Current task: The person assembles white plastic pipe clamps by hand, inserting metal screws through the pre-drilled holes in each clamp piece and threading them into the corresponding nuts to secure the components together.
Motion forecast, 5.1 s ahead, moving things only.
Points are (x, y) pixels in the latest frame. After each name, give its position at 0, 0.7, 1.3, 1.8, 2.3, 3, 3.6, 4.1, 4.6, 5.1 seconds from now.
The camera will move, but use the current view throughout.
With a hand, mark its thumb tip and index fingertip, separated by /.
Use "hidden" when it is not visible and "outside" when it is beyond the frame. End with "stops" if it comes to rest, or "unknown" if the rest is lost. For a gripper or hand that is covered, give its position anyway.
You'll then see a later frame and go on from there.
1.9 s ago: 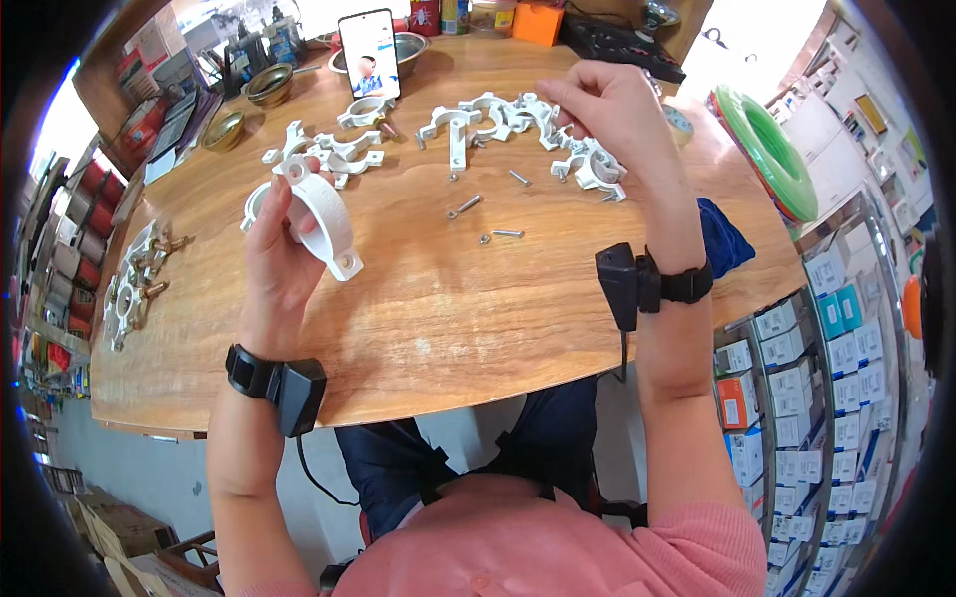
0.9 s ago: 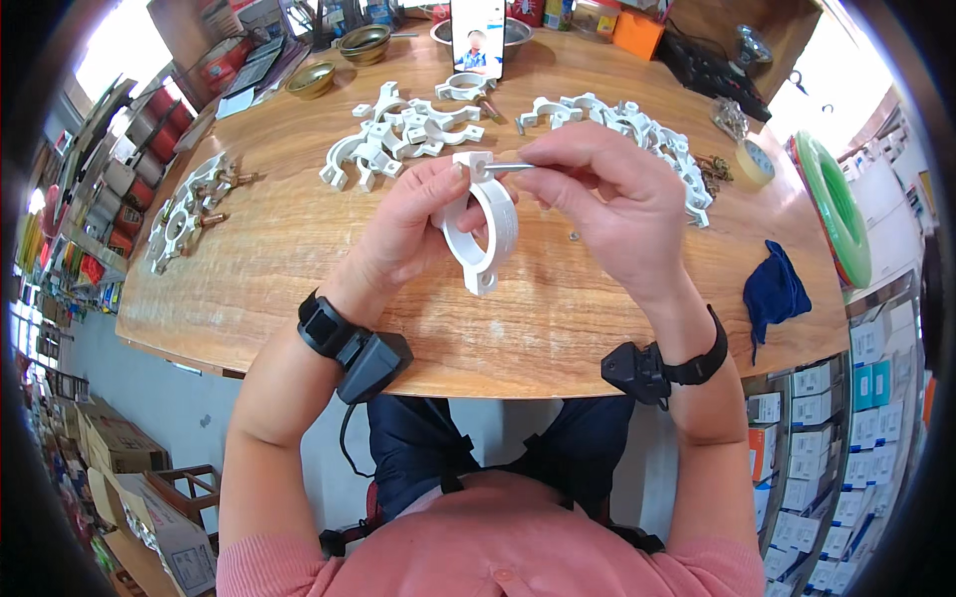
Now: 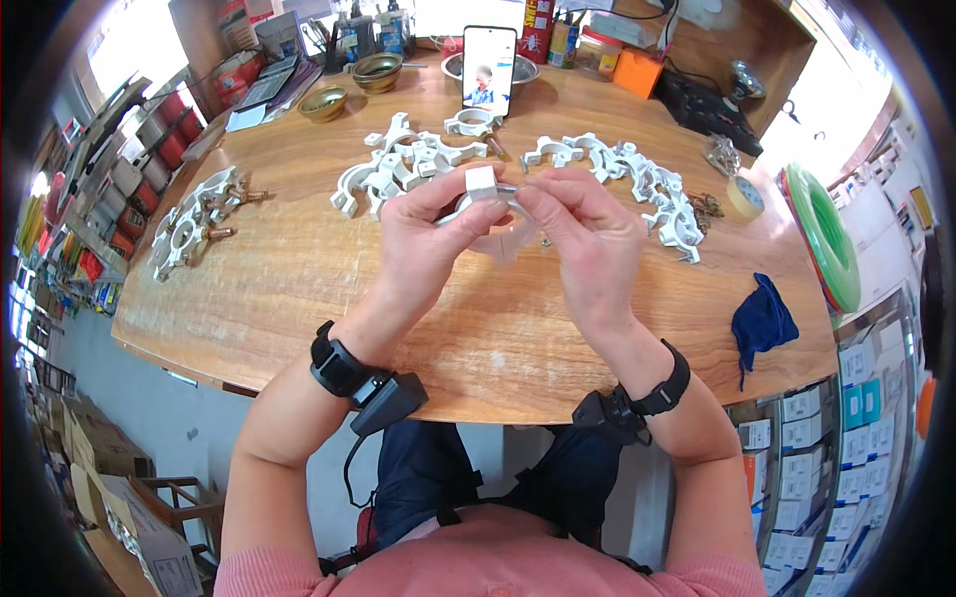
white plastic pipe clamp: (493, 213) (498, 205) (492, 243) (485, 256) (483, 265) (483, 274) stops
metal screw: (506, 188) (500, 191) (495, 194) (497, 207) (507, 218) (508, 228) (509, 225) stops
small metal nut: (547, 242) (547, 242) (547, 242) (528, 228) (509, 216) (509, 227) (510, 225) stops
left hand: (496, 206)/(497, 170) (505, 222)/(503, 180) (471, 184)/(493, 198) (479, 200)/(493, 214) (495, 207)/(505, 225) (497, 213)/(509, 231) stops
right hand: (524, 196)/(529, 185) (505, 210)/(514, 193) (584, 204)/(582, 186) (579, 270)/(573, 264) (532, 223)/(523, 207) (526, 233)/(517, 218) (523, 236)/(521, 218) (523, 240)/(524, 222) (521, 237)/(529, 222) (521, 232)/(531, 219)

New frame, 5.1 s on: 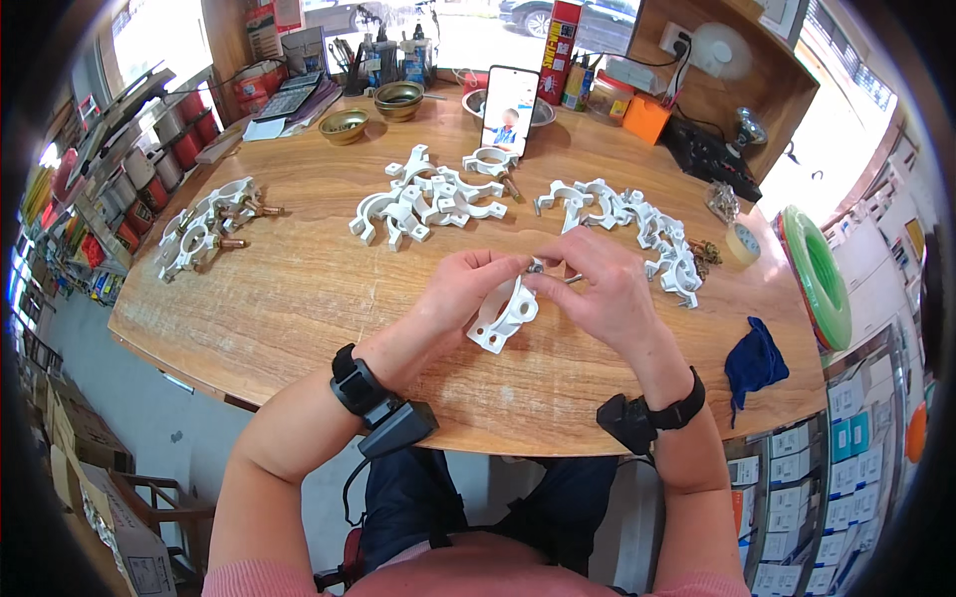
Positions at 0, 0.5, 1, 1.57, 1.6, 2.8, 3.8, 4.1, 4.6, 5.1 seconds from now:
white plastic pipe clamp: (505, 310) (492, 274) (503, 280) (502, 291) (501, 288) (504, 296) (510, 282) stops
metal screw: (535, 267) (503, 230) (519, 251) (524, 255) (521, 253) hidden (535, 260) stops
small metal nut: (536, 267) (503, 229) (519, 251) (524, 255) (521, 253) hidden (539, 261) stops
left hand: (521, 256)/(528, 273) (484, 225)/(497, 235) (502, 241)/(520, 256) (506, 240)/(521, 255) (505, 241)/(520, 254) (518, 267)/(528, 267) (521, 258)/(523, 261) (522, 263)/(524, 265) (521, 272)/(524, 272) (522, 258)/(522, 261)
right hand: (539, 276)/(549, 264) (499, 325)/(507, 316) (493, 331)/(499, 314) (523, 299)/(539, 289) (525, 295)/(543, 283) (549, 280)/(542, 255) (551, 273)/(557, 262) (551, 273)/(556, 264) (548, 285)/(553, 269) (548, 272)/(553, 260)

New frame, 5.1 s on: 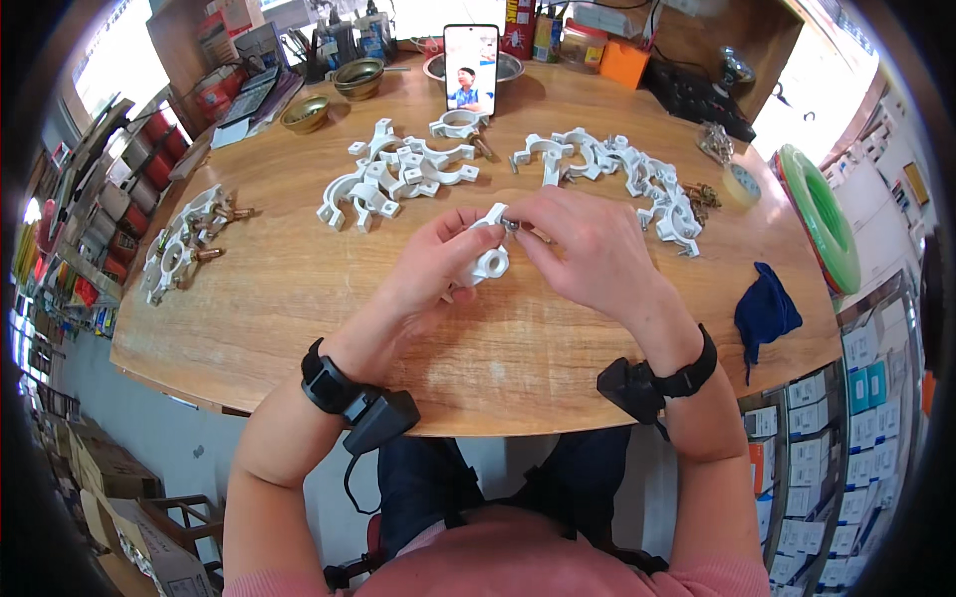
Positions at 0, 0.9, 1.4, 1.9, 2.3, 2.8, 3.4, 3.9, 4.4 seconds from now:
white plastic pipe clamp: (487, 251) (483, 242) (476, 236) (478, 237) (477, 234) (483, 240) (489, 238) (496, 300) (462, 242)
metal screw: (509, 225) (504, 215) (491, 208) (494, 209) (495, 208) (505, 214) (509, 214) (515, 285) (480, 215)
small metal nut: (512, 225) (504, 215) (493, 207) (494, 208) (495, 208) (506, 215) (510, 247) (515, 284) (480, 213)
left hand: (496, 224)/(499, 227) (495, 222)/(497, 212) (486, 217)/(491, 203) (484, 218)/(485, 206) (486, 218)/(487, 203) (495, 223)/(497, 212) (488, 228)/(499, 196) (487, 325)/(516, 257) (448, 229)/(499, 193)
right hand: (526, 236)/(530, 223) (540, 227)/(525, 213) (537, 231)/(515, 202) (537, 233)/(518, 205) (537, 230)/(520, 210) (530, 226)/(522, 213) (538, 237)/(536, 228) (537, 243)/(529, 230) (536, 227)/(529, 176)

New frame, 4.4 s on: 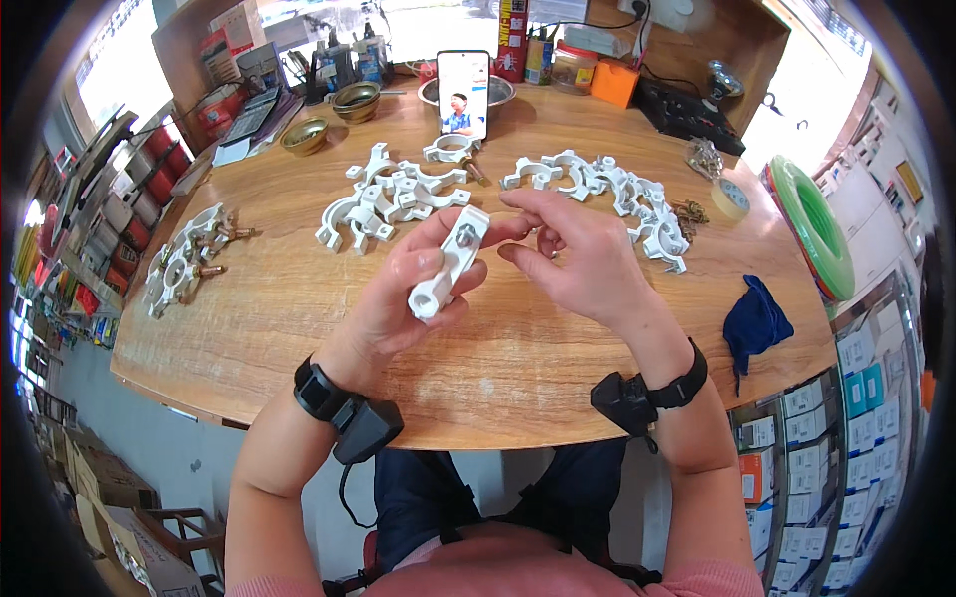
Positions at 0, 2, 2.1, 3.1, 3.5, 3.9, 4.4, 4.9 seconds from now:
white plastic pipe clamp: (448, 263) (471, 271) (474, 270) (471, 270) (470, 262) (465, 259) (464, 258) (473, 265)
metal screw: (465, 237) hidden (499, 246) (495, 240) (494, 237) (490, 236) (485, 234) (495, 244)
small metal nut: (465, 236) hidden (497, 246) (494, 240) (493, 238) (489, 236) (484, 234) (493, 245)
left hand: (434, 251)/(483, 216) (486, 258)/(495, 231) (488, 257)/(496, 233) (485, 254)/(493, 235) (482, 244)/(490, 231) (477, 241)/(483, 228) (475, 244)/(482, 227) (484, 254)/(489, 238)
right hand: (521, 248)/(513, 198) (519, 254)/(506, 243) (519, 252)/(509, 240) (520, 253)/(514, 238) (523, 248)/(511, 232) stops

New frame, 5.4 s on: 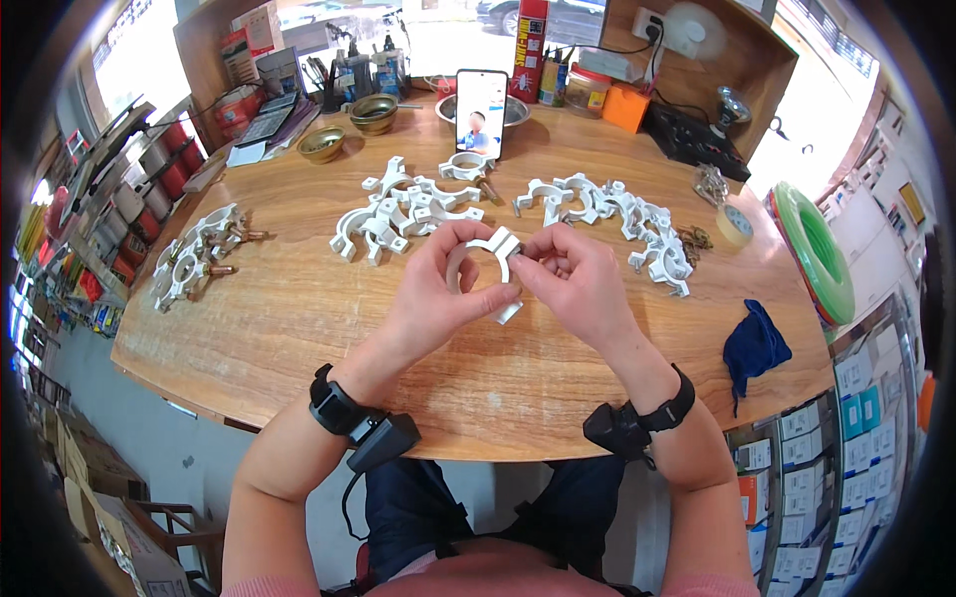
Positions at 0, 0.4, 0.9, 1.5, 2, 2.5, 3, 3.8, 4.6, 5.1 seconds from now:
white plastic pipe clamp: (484, 272) (485, 273) (475, 269) (491, 244) (456, 241) (472, 272) (458, 263) (485, 273) (484, 273) (485, 257)
metal screw: (506, 258) (504, 253) (501, 247) (489, 262) (481, 273) (484, 315) (467, 303) (502, 315) (505, 308) (488, 307)
small metal nut: (504, 257) (501, 252) (498, 245) (487, 261) (478, 272) (483, 315) (466, 303) (501, 315) (502, 310) hidden
metal screw: hidden hidden hidden hidden (552, 279) (552, 279) (552, 279) (553, 279) (531, 236) hidden
left hand: (514, 294)/(495, 246) (515, 295)/(492, 243) (492, 261)/(490, 244) (459, 227)/(477, 228) (422, 206)/(453, 220) (441, 225)/(477, 226) (427, 219)/(460, 220) (455, 228)/(477, 252) (455, 230)/(483, 254) (444, 216)/(485, 216)
right hand: (517, 266)/(525, 261) (520, 254)/(516, 258) (517, 273)/(517, 220) (512, 264)/(518, 262) (583, 261)/(594, 260) (569, 279)/(566, 261) (599, 281)/(599, 277) (570, 281)/(576, 275) (545, 240)/(535, 238) (545, 231)/(520, 239)

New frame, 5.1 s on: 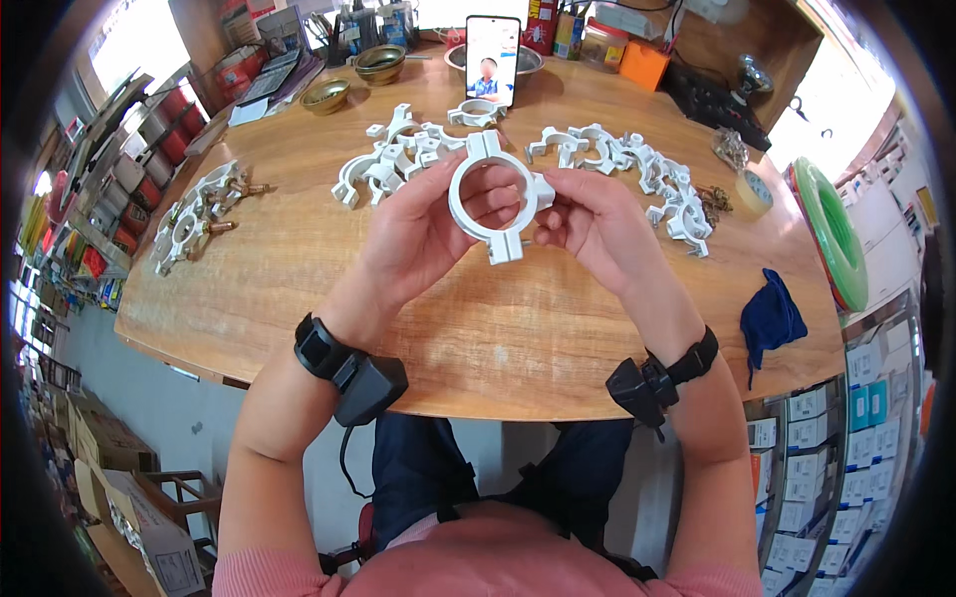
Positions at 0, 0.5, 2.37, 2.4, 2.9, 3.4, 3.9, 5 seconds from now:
white plastic pipe clamp: (494, 197) (501, 227) (505, 200) (505, 199) (447, 180) (498, 235) (522, 243) (512, 231)
metal screw: (496, 251) (539, 279) (516, 248) (515, 247) (471, 220) (518, 289) hidden (526, 279)
metal screw: hidden hidden hidden hidden (508, 245) (541, 174) (524, 194) (498, 207)
left hand: (450, 153)/(495, 153) (447, 188)/(503, 136) (470, 176)/(488, 162) (471, 177)/(488, 164) (398, 134)/(435, 136) (466, 184)/(506, 191) (498, 211)/(528, 203) (491, 182)/(513, 189)
right hand: (559, 170)/(533, 180) (537, 184)/(507, 188) (515, 213)/(529, 198) (513, 213)/(529, 200) (509, 231)/(511, 220) (556, 183)/(553, 158) (541, 203)/(542, 185) (531, 188)/(512, 176)

